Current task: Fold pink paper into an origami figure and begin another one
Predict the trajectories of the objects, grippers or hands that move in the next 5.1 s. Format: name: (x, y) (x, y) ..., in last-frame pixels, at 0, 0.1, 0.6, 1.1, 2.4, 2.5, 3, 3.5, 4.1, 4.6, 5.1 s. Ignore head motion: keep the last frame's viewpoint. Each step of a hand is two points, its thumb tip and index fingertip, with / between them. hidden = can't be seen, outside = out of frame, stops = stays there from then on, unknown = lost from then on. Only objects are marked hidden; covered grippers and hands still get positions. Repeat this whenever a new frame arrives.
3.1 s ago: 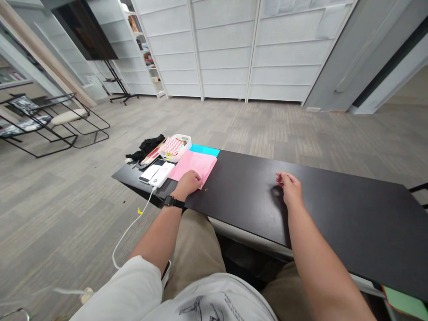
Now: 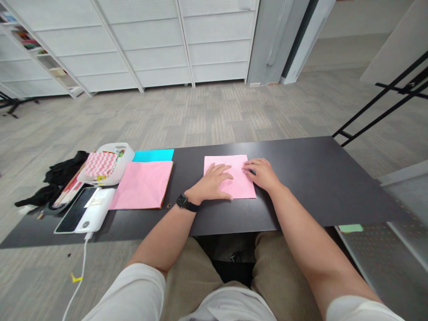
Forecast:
pink paper sheet: (229, 177) (229, 177) (229, 172) (231, 169) (232, 170) (231, 171) (230, 175) stops
left hand: (233, 200)/(234, 181) (233, 202)/(232, 190) (232, 189)/(233, 186) (205, 167)/(212, 160) (211, 162)/(209, 158) (222, 169)/(224, 166) (229, 183)/(231, 173) stops
right hand: (245, 171)/(242, 170) (245, 171)/(241, 170) (255, 172)/(242, 167) (254, 165)/(250, 164) (251, 168)/(252, 150) (248, 169)/(249, 151) (247, 171)/(245, 158) (235, 177)/(233, 172) (231, 183)/(229, 174) (247, 182)/(246, 165) (238, 174)/(235, 170)

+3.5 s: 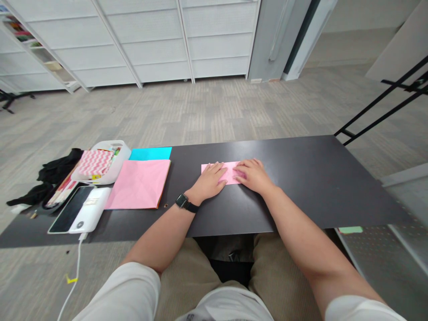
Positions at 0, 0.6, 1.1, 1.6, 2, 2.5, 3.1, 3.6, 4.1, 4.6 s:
left hand: (225, 181)/(228, 170) (226, 182)/(228, 171) (227, 183)/(228, 171) (227, 183)/(228, 170) (222, 182)/(229, 170) (204, 185)/(205, 161) (229, 184)/(229, 175) (222, 178)/(226, 178) (223, 181)/(226, 183) (221, 183)/(227, 178)
right hand: (234, 177)/(232, 171) (230, 183)/(229, 173) (247, 182)/(245, 164) (237, 174)/(234, 169) (234, 179)/(230, 173) (234, 179)/(230, 173) (235, 175)/(229, 173) (247, 169)/(235, 165) (245, 173)/(240, 171) (249, 176)/(242, 178)

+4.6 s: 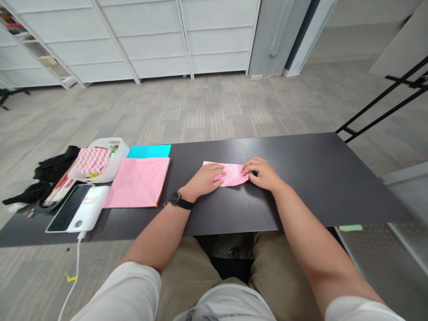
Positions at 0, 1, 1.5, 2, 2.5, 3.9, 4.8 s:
pink paper sheet: (227, 174) (227, 174) (227, 174) (228, 160) (232, 167) (238, 177) (236, 177)
left hand: (222, 181)/(227, 176) (228, 179)/(230, 178) (232, 189)/(230, 177) (220, 169)/(217, 172) (230, 179)/(231, 176) (227, 183)/(228, 178) (230, 188)/(237, 182)
right hand: (250, 174)/(243, 176) (247, 169)/(241, 166) (249, 170)/(244, 170) (246, 171)/(248, 149) (244, 169)/(244, 169) stops

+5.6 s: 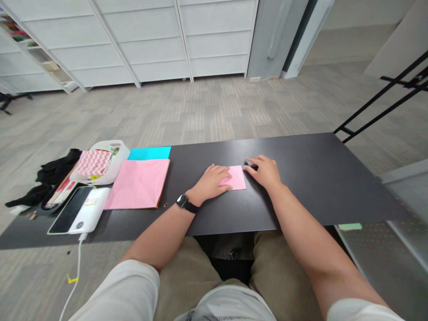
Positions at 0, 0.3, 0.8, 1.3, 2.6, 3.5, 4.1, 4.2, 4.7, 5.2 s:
pink paper sheet: (232, 177) (230, 177) (230, 177) (230, 177) (230, 177) (226, 172) (224, 170) (223, 168) (215, 160) (220, 167)
right hand: (244, 166)/(245, 161) (237, 169)/(234, 170) (237, 172)/(234, 171) (240, 180)/(235, 171) (238, 177)/(234, 171) (235, 177)/(231, 169) (233, 176)/(230, 169) (233, 173)/(231, 166) (237, 172)/(235, 153) (241, 173)/(236, 173)

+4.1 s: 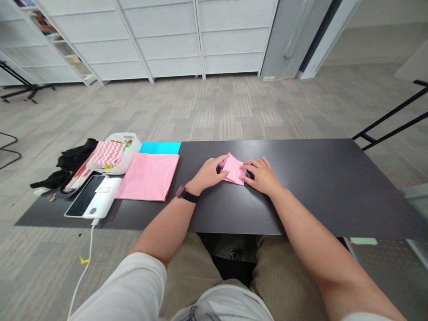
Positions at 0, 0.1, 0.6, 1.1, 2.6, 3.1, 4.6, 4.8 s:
pink paper sheet: (233, 169) (233, 168) (225, 159) (229, 167) (234, 171) stops
left hand: (227, 172)/(230, 156) (224, 169)/(226, 153) (228, 168)/(233, 161) (233, 184)/(232, 173) (234, 182)/(231, 181) (236, 183)/(235, 175) stops
right hand: (241, 176)/(239, 169) (242, 174)/(241, 167) (247, 173)/(246, 153) (251, 174)/(246, 174) (250, 169)/(248, 167) (250, 170)/(247, 166) (240, 176)/(243, 178) (244, 172)/(246, 174)

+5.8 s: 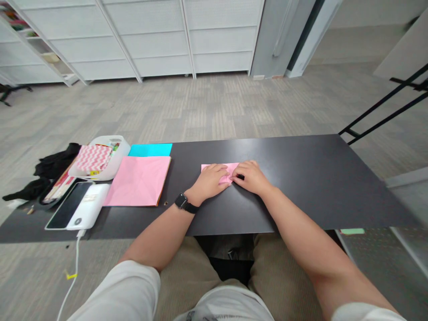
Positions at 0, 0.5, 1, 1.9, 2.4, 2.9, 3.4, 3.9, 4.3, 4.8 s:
pink paper sheet: (225, 172) (225, 172) (221, 169) (226, 159) (224, 163) (228, 173) (231, 173) (233, 176) (226, 169) (221, 162)
left hand: (230, 184)/(231, 176) (230, 185)/(230, 177) (224, 180)/(228, 174) (218, 163)/(218, 165) (214, 158)/(208, 153) (218, 167)/(215, 161) (220, 168)/(220, 164) (227, 190)/(229, 178) (220, 173)/(221, 170) (218, 170)/(220, 169)
right hand: (232, 177)/(234, 180) (252, 161)/(252, 162) (240, 173)/(237, 172) (254, 156)/(252, 147) (237, 158)/(236, 151) (240, 165)/(239, 154) (236, 168)/(235, 156) (238, 167)/(237, 157) (246, 169)/(235, 165) (242, 173)/(232, 166)

